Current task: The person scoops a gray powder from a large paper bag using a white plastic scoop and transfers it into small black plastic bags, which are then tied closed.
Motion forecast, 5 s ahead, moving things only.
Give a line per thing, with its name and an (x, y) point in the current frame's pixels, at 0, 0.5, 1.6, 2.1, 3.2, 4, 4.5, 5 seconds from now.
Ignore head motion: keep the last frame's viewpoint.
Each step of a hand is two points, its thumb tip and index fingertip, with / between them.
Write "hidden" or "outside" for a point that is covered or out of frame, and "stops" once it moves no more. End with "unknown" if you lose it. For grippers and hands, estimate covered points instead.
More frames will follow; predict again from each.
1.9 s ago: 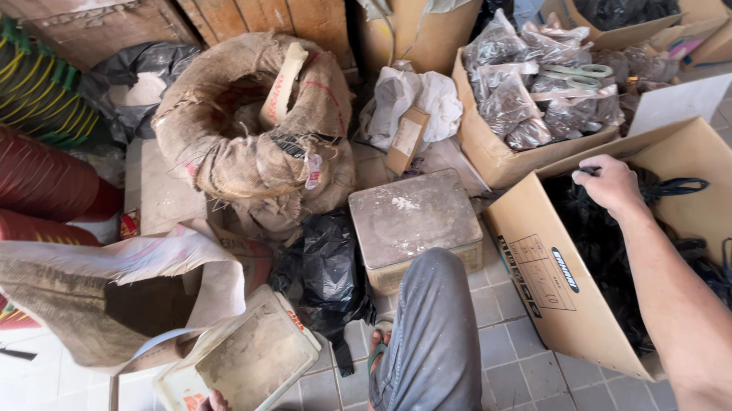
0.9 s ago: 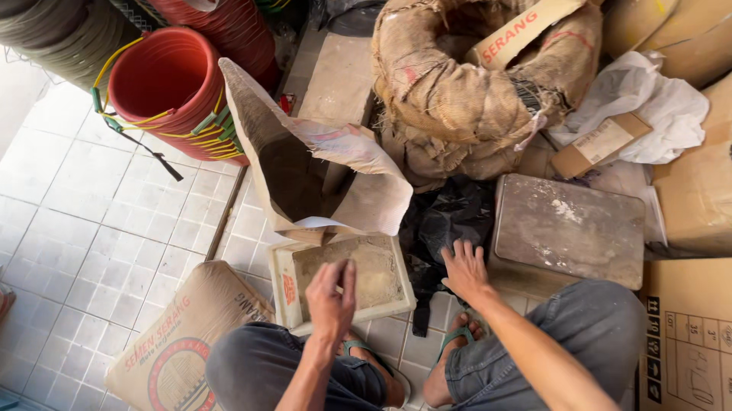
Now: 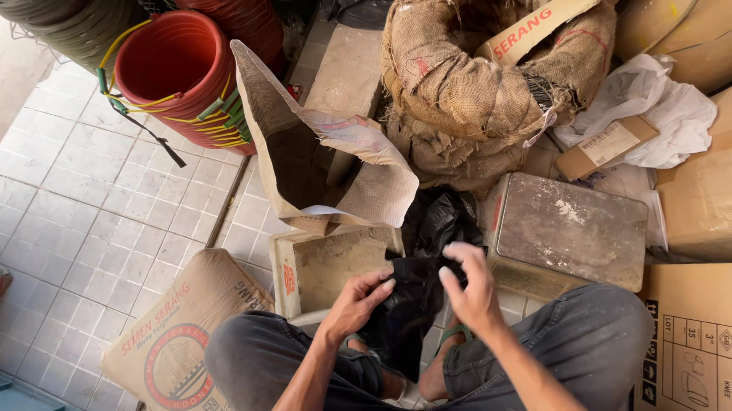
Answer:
small black plastic bag: (406, 306) (366, 303) (414, 261) (388, 301) (343, 285) (325, 267) (315, 243) (315, 243)
open paper cement sack: (320, 154) (320, 154) (320, 154) (320, 154) (320, 154) (320, 154) (316, 145) (308, 145)
left hand: (395, 291)/(407, 280) (327, 285)/(324, 265) (322, 291)/(316, 299) (387, 316)/(365, 281) (271, 311)/(263, 289) (294, 241)/(279, 253) (279, 202)/(273, 214) (251, 206)/(249, 227)
right hand: (445, 276)/(447, 259) (400, 290)/(409, 300) (489, 251)/(501, 254) (398, 298)/(397, 298) (343, 313)/(358, 283) (333, 224)/(323, 225) (341, 131)/(342, 106) (307, 117)/(294, 109)

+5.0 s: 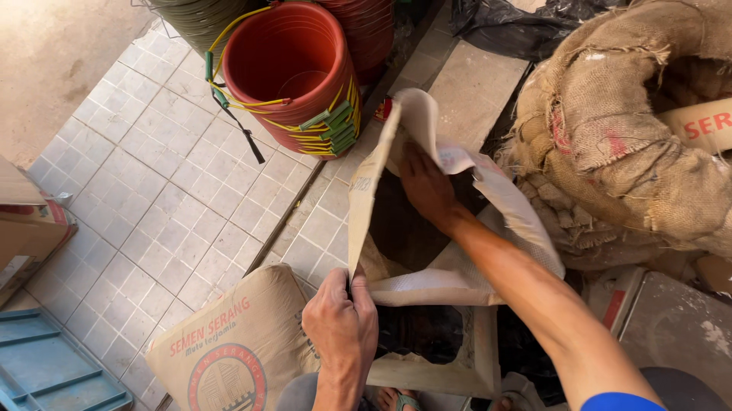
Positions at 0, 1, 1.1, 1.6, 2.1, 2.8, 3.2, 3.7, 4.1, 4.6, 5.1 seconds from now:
small black plastic bag: (419, 332) (419, 332) (419, 332) (419, 332) (419, 332) (419, 332) (419, 332) (419, 332) (419, 332) (417, 362) (424, 364)
white plastic scoop: hidden hidden hidden (410, 151) (409, 175) (413, 215) (412, 233) (423, 250) (475, 236) (551, 328) (487, 369)
left hand: (358, 278)/(351, 304) (364, 278)/(358, 303) (367, 277)/(362, 301) (367, 278)/(360, 305) (369, 281)/(364, 305) (380, 278)/(372, 303) (390, 275)/(382, 299) (386, 284)/(376, 297) (394, 303)/(382, 307) (384, 364)/(377, 336) (420, 366)/(425, 352)
right hand: (424, 162)/(411, 149) (398, 194)/(387, 178) (394, 201)/(388, 193) (421, 181)/(405, 168) (422, 191)/(407, 180) (432, 225)/(412, 203) (433, 234)/(432, 216) (463, 242)/(469, 199) (518, 256)/(518, 233) (614, 369)/(606, 340) (523, 401)/(525, 377)

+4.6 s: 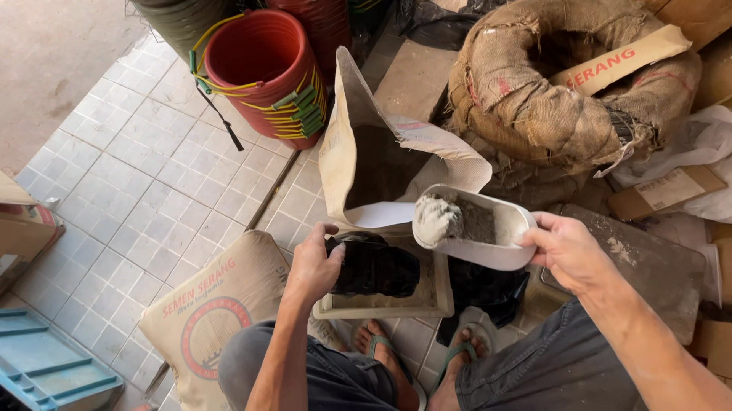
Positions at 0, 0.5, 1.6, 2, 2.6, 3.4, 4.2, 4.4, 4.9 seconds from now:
small black plastic bag: (375, 267) (383, 274) (380, 269) (390, 266) (403, 257) stops
white plastic scoop: (475, 227) (439, 286) (404, 260) (471, 248) (389, 139) (389, 146) (374, 179) (377, 181) (370, 187)
open paper cement sack: (391, 154) (391, 154) (391, 154) (391, 154) (385, 146) (370, 149) (369, 152) (371, 154) (380, 157)
left hand: (345, 255)/(339, 240) (376, 264)/(380, 256) (355, 264)/(357, 265) (377, 231)/(375, 258) (381, 228)/(392, 245) (389, 210)/(386, 233) (395, 212)/(396, 233) (395, 213)/(398, 230) (388, 210)/(390, 236)
right hand: (518, 245)/(513, 229) (467, 303)/(470, 290) (407, 286)/(413, 273) (495, 276)/(520, 259) (387, 163)/(380, 153) (408, 156)/(398, 149) (389, 189)/(377, 176) (387, 192)/(379, 182) (386, 180)/(385, 136)

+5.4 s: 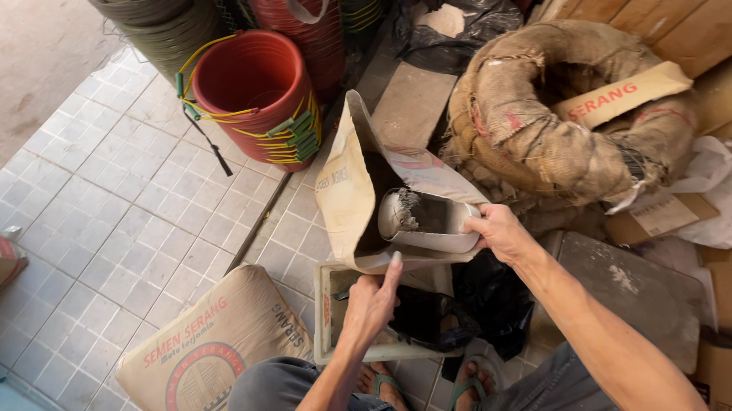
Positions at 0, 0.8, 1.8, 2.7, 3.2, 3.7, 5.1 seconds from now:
white plastic scoop: (430, 220) (453, 321) (431, 295) (392, 200) (386, 186) (382, 175) (375, 221)
open paper cement sack: (395, 192) (390, 198) (393, 199) (396, 188) (382, 181) (381, 190) (389, 194)
left hand: (401, 262)/(399, 312) (387, 261)/(396, 277) (422, 263)/(397, 277) (391, 268)/(404, 303) (394, 264)/(400, 291) (394, 264)/(396, 298) (397, 265)/(392, 298)
right hand: (465, 235)/(461, 227) (482, 341)/(480, 323) (438, 326)/(448, 305) (401, 235)/(398, 215) (385, 153)/(385, 162) (404, 178)/(405, 173) (390, 224)/(386, 224)

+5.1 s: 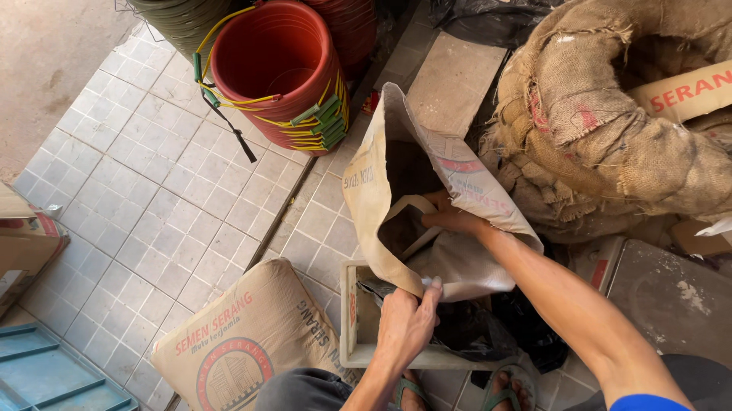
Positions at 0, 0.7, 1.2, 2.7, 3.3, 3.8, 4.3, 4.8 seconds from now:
small black plastic bag: (467, 329) (467, 329) (467, 329) (467, 329) (467, 329) (449, 322) (424, 316) (432, 317)
white plastic scoop: (409, 224) (461, 241) (528, 268) (526, 328) (429, 246) hidden hidden hidden
open paper cement sack: (429, 200) (441, 207) (432, 200) (434, 203) (437, 216) stops
left hand: (437, 287)/(430, 322) (433, 298)/(435, 334) (420, 275)/(424, 292) (412, 282)/(415, 293) (420, 298)/(420, 310) (424, 323)/(412, 309) (389, 320)/(377, 326) (391, 322)/(388, 335)
right hand: (427, 228)/(422, 227) (493, 250)/(492, 241) (574, 294)/(568, 275) (543, 364)/(577, 339) (429, 277)/(452, 238) (481, 331)/(499, 323) (449, 321)/(453, 320) (474, 333)/(474, 317)

